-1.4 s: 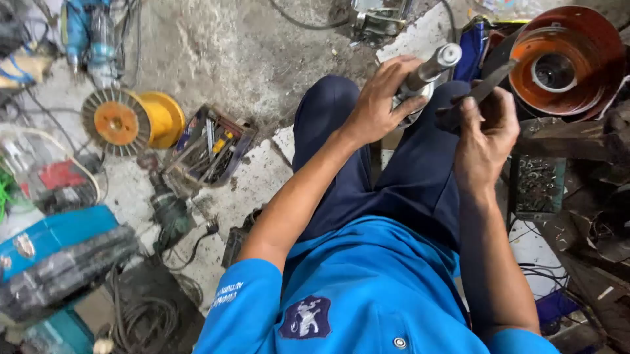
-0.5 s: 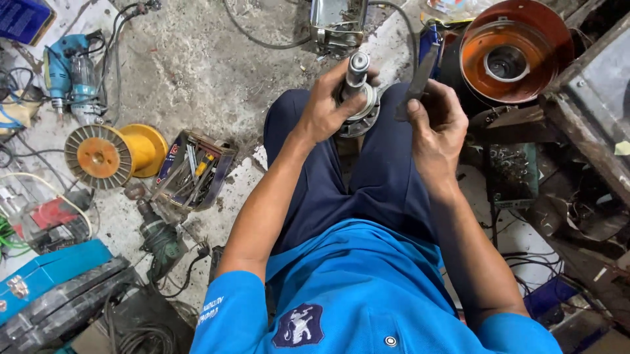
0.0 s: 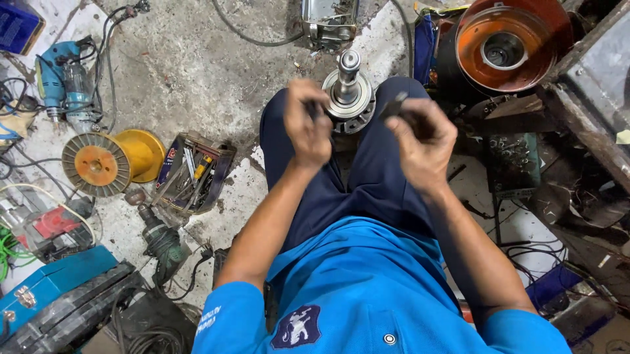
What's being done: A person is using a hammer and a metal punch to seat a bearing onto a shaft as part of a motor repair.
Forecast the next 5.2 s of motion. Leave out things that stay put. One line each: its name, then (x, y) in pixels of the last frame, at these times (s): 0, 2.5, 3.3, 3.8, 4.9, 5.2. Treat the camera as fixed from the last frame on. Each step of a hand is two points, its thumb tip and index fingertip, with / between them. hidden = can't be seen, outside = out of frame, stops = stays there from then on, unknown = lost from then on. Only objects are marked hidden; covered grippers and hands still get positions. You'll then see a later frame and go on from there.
flat dark metal punch: (396, 106) (364, 73) (369, 87) (378, 95) (315, 91) (320, 80)
green-handled sledge hammer: hidden (625, 222) (415, 60) (421, 64) (495, 179) (477, 184)
left hand: (322, 121)/(328, 94) (365, 74)/(381, 81) (363, 85)/(382, 83) (354, 96)/(372, 92) (360, 103)/(351, 55) (355, 96)/(366, 64)
right hand: (385, 117)/(392, 108) outside (418, 101)/(425, 64) (425, 105)/(432, 53) (487, 190)/(495, 158) (471, 192)/(476, 171)

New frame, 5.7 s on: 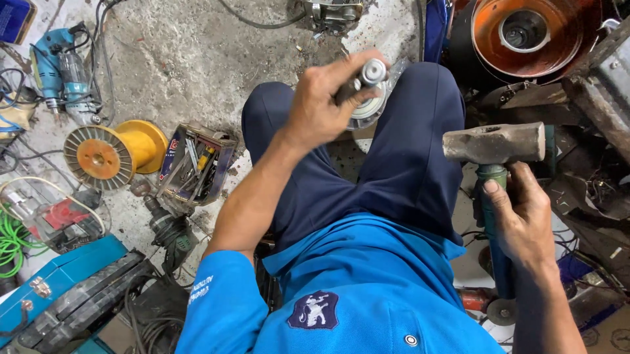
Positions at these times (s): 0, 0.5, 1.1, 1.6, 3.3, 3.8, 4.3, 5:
motor rotor shaft with bearing: (366, 98) (371, 103) (350, 108) (342, 111) stops
flat dark metal punch: (346, 90) (356, 121) (306, 95) (340, 44) (378, 92) (385, 96) (367, 100) (296, 47)
green-handled sledge hammer: (493, 177) (490, 186) (479, 189) (476, 192) (453, 103) (588, 140) (471, 183) (451, 196)
left hand: (382, 93)/(383, 58) (399, 106)/(378, 82) (347, 102)/(336, 72) (339, 11)/outside (368, 102)/(384, 103) (368, 103)/(385, 107) (353, 101)/(364, 108) (326, 59)/(338, 43)
right hand: (485, 185)/(492, 162) (482, 193)/(484, 183) (472, 198)/(476, 187) (469, 200)/(479, 179) (444, 140)/(458, 98) (493, 162)/(530, 113) (461, 206)/(472, 169) (446, 207)/(451, 180)

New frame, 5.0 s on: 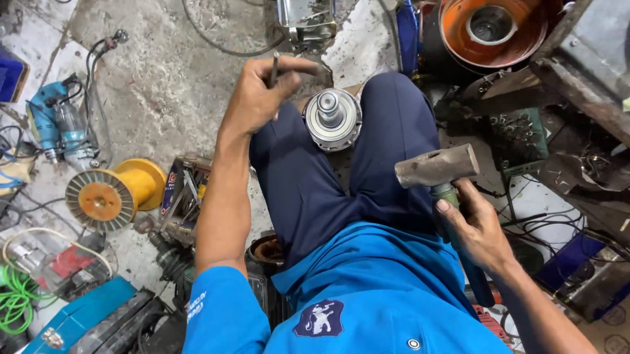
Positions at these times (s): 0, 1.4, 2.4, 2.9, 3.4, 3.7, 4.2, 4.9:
motor rotor shaft with bearing: (332, 118) (322, 107) (330, 114) stops
flat dark metal punch: (274, 75) (280, 108) (270, 86) (348, 74) (357, 87) (356, 95) (353, 99) (347, 101)
green-handled sledge hammer: (444, 194) (443, 192) (428, 188) (426, 188) (424, 191) (422, 192) (462, 158) (442, 86)
left hand: (302, 82)/(312, 66) (324, 99)/(305, 73) (249, 51)/(278, 57) (359, 75)/(366, 65) (352, 99)/(372, 91) (352, 102)/(365, 104) (343, 110)/(359, 109) (340, 113)/(356, 112)
right hand: (440, 205)/(441, 178) (437, 204)/(439, 183) (428, 212)/(431, 180) (426, 211)/(423, 180) (422, 202)/(420, 181) (422, 203)/(421, 184) (445, 181)/(464, 144) (456, 139)/(459, 90)

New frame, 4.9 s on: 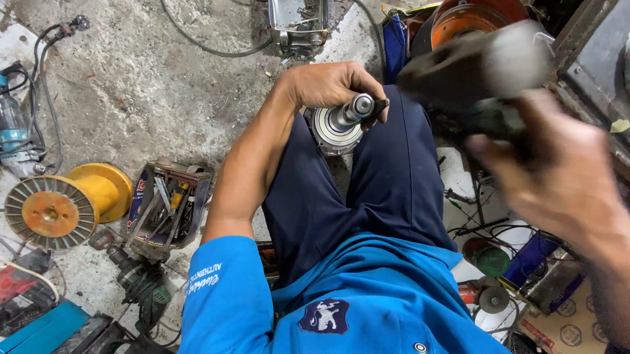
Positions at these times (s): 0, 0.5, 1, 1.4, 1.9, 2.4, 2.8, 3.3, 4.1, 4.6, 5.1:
motor rotor shaft with bearing: (341, 123) (341, 123) (341, 123) (340, 117) (347, 114) (358, 114) (359, 115) (351, 125) (347, 120) (340, 124) (340, 124)
flat dark metal punch: (379, 107) (374, 109) (323, 42) (322, 84) (310, 100) (288, 76) (333, 104) (339, 136) (317, 113) (367, 72) (381, 94)
green-handled sledge hammer: (482, 98) (486, 114) (479, 191) (428, 196) (424, 193) (423, 190) (424, 189) (427, 188) (421, 189) stops
left hand: (372, 118)/(386, 119) (361, 117)/(374, 121) (341, 55)/(340, 53) (337, 92)/(340, 87) (336, 104)/(326, 94) (314, 65)/(321, 76) (369, 129)/(376, 75) (371, 137)/(366, 102) (356, 116)/(347, 95) (380, 51)/(386, 55) (376, 105)/(394, 102)
right hand: (491, 148)/(500, 103) (478, 163)/(499, 124) (473, 209)/(474, 176) (427, 209)/(428, 184) (423, 203)/(421, 183) (423, 201)/(422, 180) (423, 199)/(422, 179) (427, 198)/(422, 180) (422, 199)/(416, 182) stops

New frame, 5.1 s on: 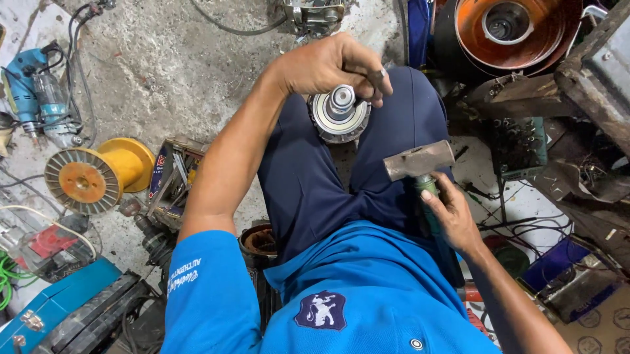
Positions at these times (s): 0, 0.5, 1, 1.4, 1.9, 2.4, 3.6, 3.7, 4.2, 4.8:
motor rotor shaft with bearing: (340, 111) (340, 111) (340, 111) (340, 111) (340, 111) (340, 111) (340, 111) (345, 99) (340, 100) (339, 99)
flat dark metal punch: (374, 81) (373, 88) (369, 92) (364, 92) (377, 96) (327, 9) (303, 83) (313, 81) (317, 94) (321, 113)
green-handled sledge hammer: (424, 186) (441, 182) (481, 111) (489, 93) (448, 151) (502, 207) (427, 175) stops
left hand: (368, 93)/(387, 89) (364, 98)/(378, 102) (358, 100)/(373, 106) (355, 103)/(369, 107) (351, 107)/(368, 106) (338, 37)/(341, 30) (336, 104)/(353, 60) (349, 108)/(367, 60) (358, 96)/(356, 71) (362, 90)/(338, 68)
right hand: (424, 195)/(425, 177) (435, 193)/(437, 172) (463, 142)/(494, 85) (493, 142)/(503, 117) (455, 193)/(449, 148) (482, 227)/(503, 185) (417, 190)/(423, 166) stops

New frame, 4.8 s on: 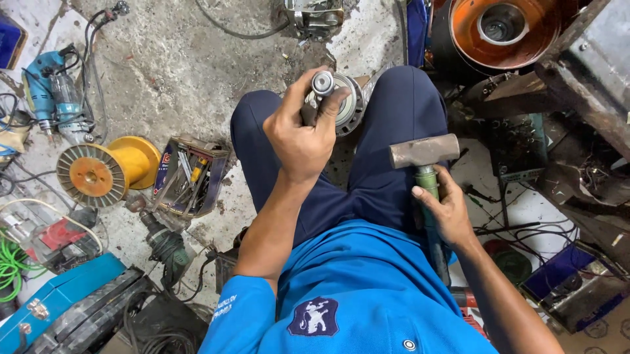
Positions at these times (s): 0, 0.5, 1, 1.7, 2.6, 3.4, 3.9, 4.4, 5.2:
flat dark metal punch: (308, 113) (258, 65) (352, 25) (361, 84) (357, 95) (355, 99) (351, 96) (317, 73) (249, 26)
green-handled sledge hammer: (425, 178) (427, 176) (425, 174) (426, 177) (438, 178) (428, 110) (421, 113) (428, 118) (442, 193)
left hand: (348, 91)/(324, 70) (274, 66)/(291, 62) (366, 27)/(369, 19) (366, 91)/(380, 81) (348, 101)/(358, 111) (344, 105)/(358, 110) (339, 104)/(349, 112) (329, 112)/(344, 119) (275, 55)/(299, 44)
right hand: (415, 190)/(421, 168) (416, 191)/(420, 167) (414, 189)/(418, 166) (416, 191)/(419, 168) (431, 191)/(440, 167) (423, 144)/(438, 95) (421, 150)/(434, 101) (438, 159)/(457, 113) (433, 210)/(442, 192)

